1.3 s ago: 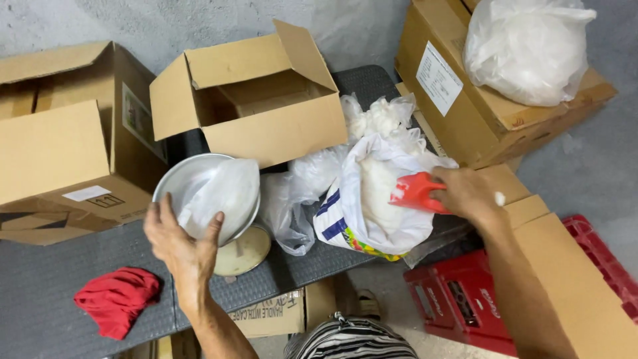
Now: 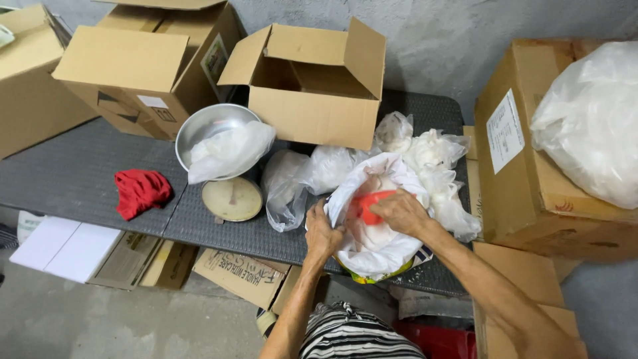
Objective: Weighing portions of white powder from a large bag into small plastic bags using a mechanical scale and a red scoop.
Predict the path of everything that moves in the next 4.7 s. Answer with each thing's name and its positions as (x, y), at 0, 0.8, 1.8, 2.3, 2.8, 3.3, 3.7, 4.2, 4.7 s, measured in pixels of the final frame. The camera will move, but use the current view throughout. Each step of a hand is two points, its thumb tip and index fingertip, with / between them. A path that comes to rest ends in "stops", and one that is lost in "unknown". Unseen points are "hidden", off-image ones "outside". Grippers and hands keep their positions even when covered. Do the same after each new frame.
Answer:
red plastic scoop: (373, 207) (364, 218) (375, 228) (366, 231) (380, 225) (395, 208) (398, 187) (326, 171) (200, 143)
small clear plastic bag of powder: (229, 152) (229, 152) (229, 152) (229, 152) (229, 152) (229, 152) (229, 152) (218, 139) (194, 130)
left hand: (340, 228)/(321, 198) (333, 230)/(320, 207) (338, 232)/(326, 206) (344, 233)/(328, 208) (349, 213)/(326, 189) (326, 204)/(318, 189) (287, 186)/(279, 161) (181, 133)/(182, 131) (151, 103)/(164, 105)
right hand: (386, 210)/(374, 207) (367, 224)/(370, 211) (392, 228)/(379, 215) (371, 232)/(372, 218) (389, 234)/(396, 229) (406, 218)/(417, 214) (413, 200)/(424, 195) (345, 182)/(355, 176) (215, 149)/(224, 137)

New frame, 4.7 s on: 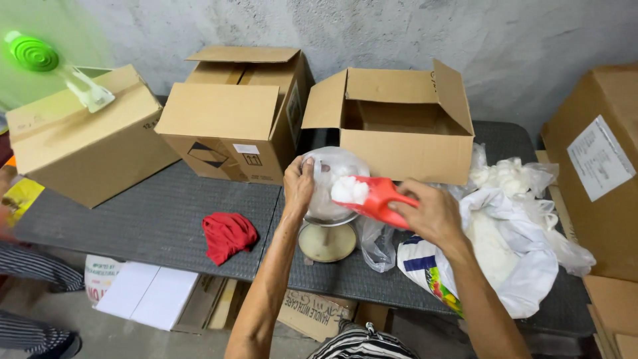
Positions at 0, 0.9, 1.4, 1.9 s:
red plastic scoop: (373, 198) (328, 166) (376, 182) (544, 269)
small clear plastic bag of powder: (332, 179) (322, 181) (328, 178) (360, 195)
left hand: (309, 158)/(314, 158) (293, 145)/(303, 146) (299, 155)/(297, 145) (336, 172)/(330, 155)
right hand: (392, 206)/(398, 193) (341, 172)/(344, 157) (396, 191)/(408, 180) (567, 276)/(582, 269)

